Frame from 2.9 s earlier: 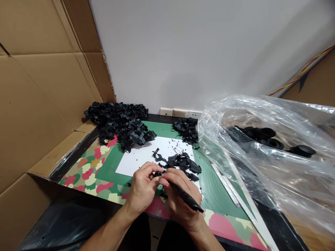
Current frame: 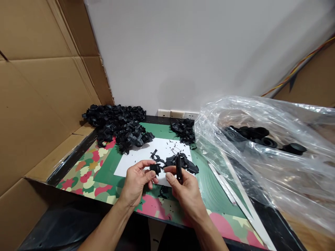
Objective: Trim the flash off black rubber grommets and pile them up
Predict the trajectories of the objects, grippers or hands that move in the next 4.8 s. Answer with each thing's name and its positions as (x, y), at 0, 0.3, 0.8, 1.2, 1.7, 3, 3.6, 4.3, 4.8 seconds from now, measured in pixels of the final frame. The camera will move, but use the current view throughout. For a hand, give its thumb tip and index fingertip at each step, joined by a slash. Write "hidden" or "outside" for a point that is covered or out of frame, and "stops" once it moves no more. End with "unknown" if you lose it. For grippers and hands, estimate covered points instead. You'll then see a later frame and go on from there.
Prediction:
black pen-shaped trimming tool: (179, 169) (171, 167) (168, 168) (197, 150) (172, 173) (190, 168) (190, 167) (177, 167) (168, 175)
black rubber grommet: (155, 169) (156, 169) (156, 171) (155, 173) (159, 173) (149, 168) (150, 168) (152, 174) (154, 186)
left hand: (159, 171)/(155, 163) (161, 174)/(156, 164) (160, 177)/(159, 168) (160, 177)/(158, 169) (160, 175)/(159, 167) (146, 161)/(150, 163) (148, 160)/(150, 163) (151, 168)/(150, 168) (152, 180)/(153, 178)
right hand: (166, 172)/(164, 171) (160, 172)/(161, 176) (163, 176)/(161, 181) (191, 155)/(192, 160) (169, 169)/(164, 167) (184, 166)/(181, 164) (182, 164)/(183, 170) (166, 167)/(166, 174) (161, 183)/(159, 187)

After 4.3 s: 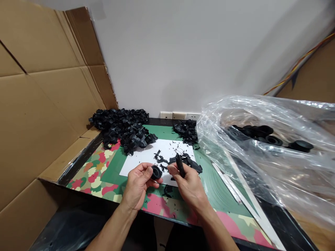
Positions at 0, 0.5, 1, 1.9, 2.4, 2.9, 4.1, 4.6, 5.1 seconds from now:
black pen-shaped trimming tool: (180, 166) (171, 173) (186, 185) (191, 201) (187, 197) (161, 197) (176, 170) (178, 176) (247, 130)
black rubber grommet: (156, 172) (159, 187) (147, 202) (144, 214) (148, 209) (148, 201) (147, 174) (170, 161) (241, 116)
left hand: (155, 166)/(154, 167) (156, 178)/(157, 176) (144, 186)/(149, 186) (143, 191)/(150, 189) (148, 189)/(153, 187) (151, 185)/(153, 183) (148, 163)/(151, 167) (161, 169)/(164, 160) (144, 143)/(146, 140)
right hand: (169, 165)/(170, 173) (165, 180)/(163, 185) (168, 186)/(167, 188) (171, 202)/(171, 203) (168, 202)/(167, 203) (156, 198)/(158, 210) (166, 172)/(164, 170) (182, 165)/(173, 169) (243, 129)/(237, 122)

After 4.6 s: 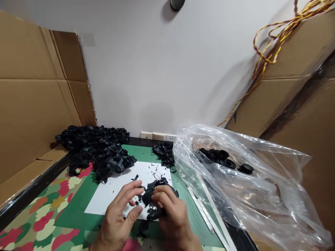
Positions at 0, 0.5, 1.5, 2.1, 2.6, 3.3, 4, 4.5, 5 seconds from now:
black pen-shaped trimming tool: (157, 214) (214, 159) (154, 164) (151, 156) (166, 156) (157, 184) (155, 186) (141, 176) (153, 156)
black rubber grommet: (148, 197) (208, 148) (212, 150) stops
black rubber grommet: hidden hidden hidden hidden (151, 167) (137, 186) (136, 191) (133, 183) (136, 196)
sheet of untrimmed black rubber grommets: (111, 162) (111, 162) (109, 164) (118, 170) (112, 168) stops
left hand: (139, 205)/(143, 193) (122, 172)/(125, 168) (99, 131)/(95, 138) (117, 150)/(113, 146) (151, 170)/(153, 166) (140, 185)/(138, 190) (146, 196)/(139, 197) (138, 181)/(135, 190) (134, 196)/(127, 204)
right hand: (161, 199)/(151, 205) (211, 158)/(206, 151) (148, 167)/(147, 171) (151, 162)/(146, 157) (156, 166)/(150, 161) (139, 191)/(142, 185) (141, 191)/(143, 195) (142, 181)/(140, 179) (147, 165)/(146, 166)

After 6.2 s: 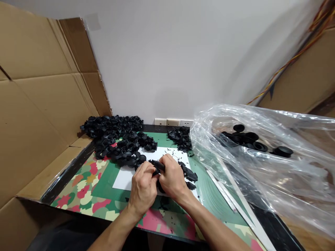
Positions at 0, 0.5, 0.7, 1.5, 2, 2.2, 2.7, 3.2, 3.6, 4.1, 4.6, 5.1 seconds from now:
black pen-shaped trimming tool: (158, 165) (174, 154) (178, 160) (181, 158) (159, 179) (153, 185) (183, 163) (166, 178) (158, 196) (170, 150) (171, 170) (168, 182)
black rubber grommet: (156, 173) (155, 172) (155, 173) (155, 178) (155, 173) (156, 173) (149, 168) (154, 170) (158, 177) (150, 179) (144, 176) (148, 174)
left hand: (153, 174)/(159, 177) (156, 174)/(155, 176) (157, 175)/(154, 176) (155, 178)/(155, 182) (154, 177)/(157, 181) (153, 178)/(158, 182) (152, 167)/(149, 169) (152, 168)/(151, 174) (161, 172)/(156, 171) (150, 175)/(149, 172) (142, 170)/(145, 169) (145, 169)/(151, 167)
right hand: (162, 168)/(158, 168) (172, 157)/(171, 158) (169, 161)/(169, 166) (180, 161)/(180, 163) (165, 178)/(158, 178) (162, 176)/(160, 178) (178, 164)/(177, 166) (165, 174)/(160, 174) (165, 176)/(161, 181) (173, 152)/(170, 151) (164, 168)/(162, 168) (158, 180)/(154, 177)

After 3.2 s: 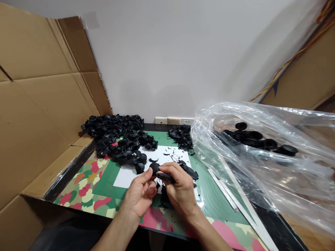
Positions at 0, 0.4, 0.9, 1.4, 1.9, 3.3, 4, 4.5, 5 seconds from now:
black pen-shaped trimming tool: (165, 177) (158, 194) (170, 149) (171, 168) (168, 181) (185, 167) (197, 173) (174, 179) (178, 177)
black rubber grommet: (154, 169) (158, 176) (149, 178) (144, 175) (148, 173) (149, 175) (150, 176) (155, 179) (158, 179)
left hand: (152, 167)/(151, 172) (161, 170)/(156, 170) (149, 173)/(149, 171) (141, 169)/(145, 168) (144, 168)/(151, 166) (143, 169)/(152, 165) (146, 169)/(154, 165) (161, 185)/(156, 169) (159, 184)/(155, 173)
right hand: (165, 173)/(159, 172) (164, 175)/(161, 180) (174, 151)/(171, 150) (164, 167)/(162, 167) (158, 179)/(154, 175) (175, 163)/(175, 166) (180, 166)/(174, 175) (158, 180)/(159, 184) (162, 180)/(164, 184)

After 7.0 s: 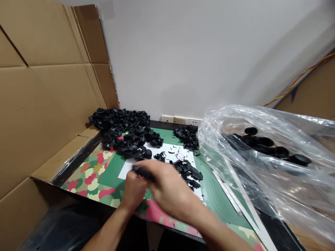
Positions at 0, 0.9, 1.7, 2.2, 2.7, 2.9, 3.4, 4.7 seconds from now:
black pen-shaped trimming tool: (143, 173) (187, 175) (183, 171) (183, 171) (183, 172) (180, 174) stops
left hand: (159, 174)/(155, 167) (165, 181)/(162, 169) (164, 178)/(161, 169) (159, 168)/(156, 171) (162, 169)/(159, 168) (168, 182)/(167, 165) (164, 178)/(161, 167) (160, 178)/(156, 167)
right hand: (144, 183)/(135, 173) (170, 176)/(172, 182) (168, 174)/(170, 179) (169, 171)/(165, 173) (169, 172)/(169, 177) (166, 174)/(167, 179) (165, 173)/(167, 179) (163, 173)/(166, 181)

